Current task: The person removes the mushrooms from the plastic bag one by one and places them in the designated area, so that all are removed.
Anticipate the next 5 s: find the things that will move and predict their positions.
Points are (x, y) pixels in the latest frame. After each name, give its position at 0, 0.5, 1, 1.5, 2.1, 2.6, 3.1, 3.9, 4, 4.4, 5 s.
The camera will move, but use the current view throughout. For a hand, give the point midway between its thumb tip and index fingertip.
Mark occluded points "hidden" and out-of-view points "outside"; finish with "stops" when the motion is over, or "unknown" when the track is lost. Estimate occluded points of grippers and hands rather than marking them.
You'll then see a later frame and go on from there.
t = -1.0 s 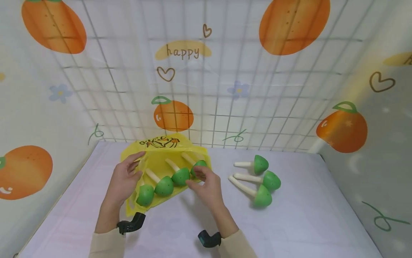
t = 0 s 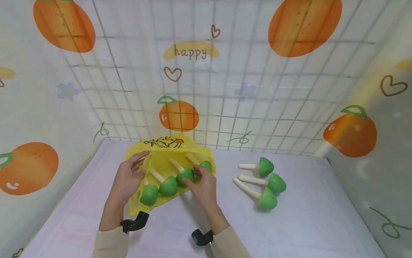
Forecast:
green-capped toy mushroom: (183, 174) (182, 174) (182, 173) (181, 173) (181, 172) (180, 172) (181, 171) (194, 167) (196, 166) (205, 165) (246, 157)
right hand: (203, 171) (201, 170) (200, 172) (199, 173) (199, 174) (198, 173) (199, 172) (213, 168) (215, 168) (227, 166) (265, 159)

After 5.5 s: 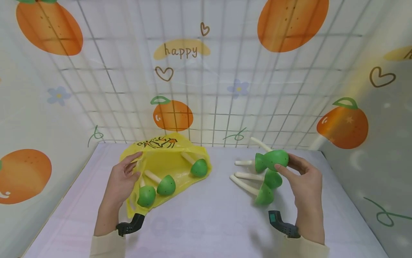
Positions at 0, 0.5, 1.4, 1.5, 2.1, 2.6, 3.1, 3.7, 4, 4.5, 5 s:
green-capped toy mushroom: (273, 156) (290, 166) (290, 176) (290, 176) stops
right hand: (291, 157) (309, 166) (310, 176) (310, 177) (309, 178) (309, 177) (312, 167) (277, 154) (259, 152) (229, 157) (205, 167)

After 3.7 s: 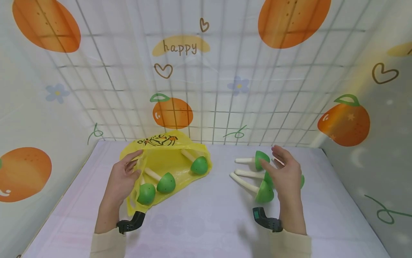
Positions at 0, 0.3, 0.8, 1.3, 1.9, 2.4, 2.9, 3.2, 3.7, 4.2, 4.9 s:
green-capped toy mushroom: (162, 181) (162, 181) (162, 181) (162, 181) (162, 181) (162, 181) (163, 180) (163, 180) (163, 180) (165, 178) (172, 175)
right hand: (278, 152) (259, 150) (229, 155) (205, 165) (190, 176) (185, 179) (182, 178) (181, 179) (182, 178) (184, 175) (191, 171)

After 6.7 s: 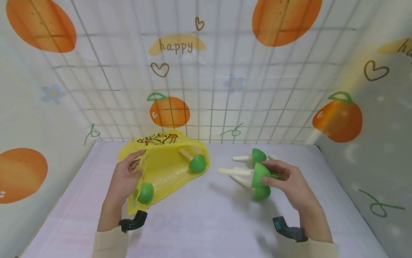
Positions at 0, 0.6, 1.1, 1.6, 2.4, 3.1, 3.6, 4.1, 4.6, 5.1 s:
green-capped toy mushroom: (254, 174) (275, 187) (285, 195) (282, 198) (277, 196) (283, 204) stops
right hand: (271, 170) (292, 180) (300, 188) (296, 189) (300, 185) (306, 178) (303, 167) (278, 158) (239, 157) (218, 160)

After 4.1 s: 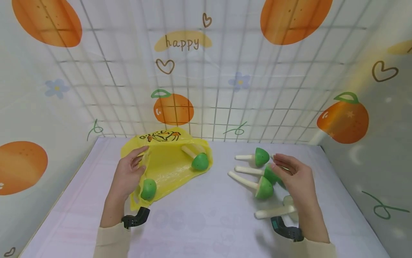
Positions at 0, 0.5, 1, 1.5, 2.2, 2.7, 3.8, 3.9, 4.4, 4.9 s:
green-capped toy mushroom: (198, 159) (198, 159) (198, 159) (198, 158) (198, 158) (198, 158) (195, 166) (195, 166) (208, 172) (227, 181)
right hand: (282, 158) (242, 156) (221, 159) (217, 158) (215, 157) (214, 157) (211, 163) (211, 164) (223, 168) (242, 177)

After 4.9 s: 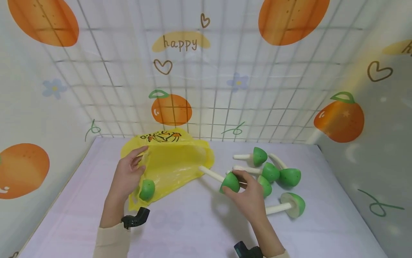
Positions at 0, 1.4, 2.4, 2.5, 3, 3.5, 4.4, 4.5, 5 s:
green-capped toy mushroom: (225, 181) (242, 199) stops
right hand: (240, 177) (257, 195) (247, 189) (240, 187) (206, 177) (180, 177) (162, 185) (161, 185) (165, 183)

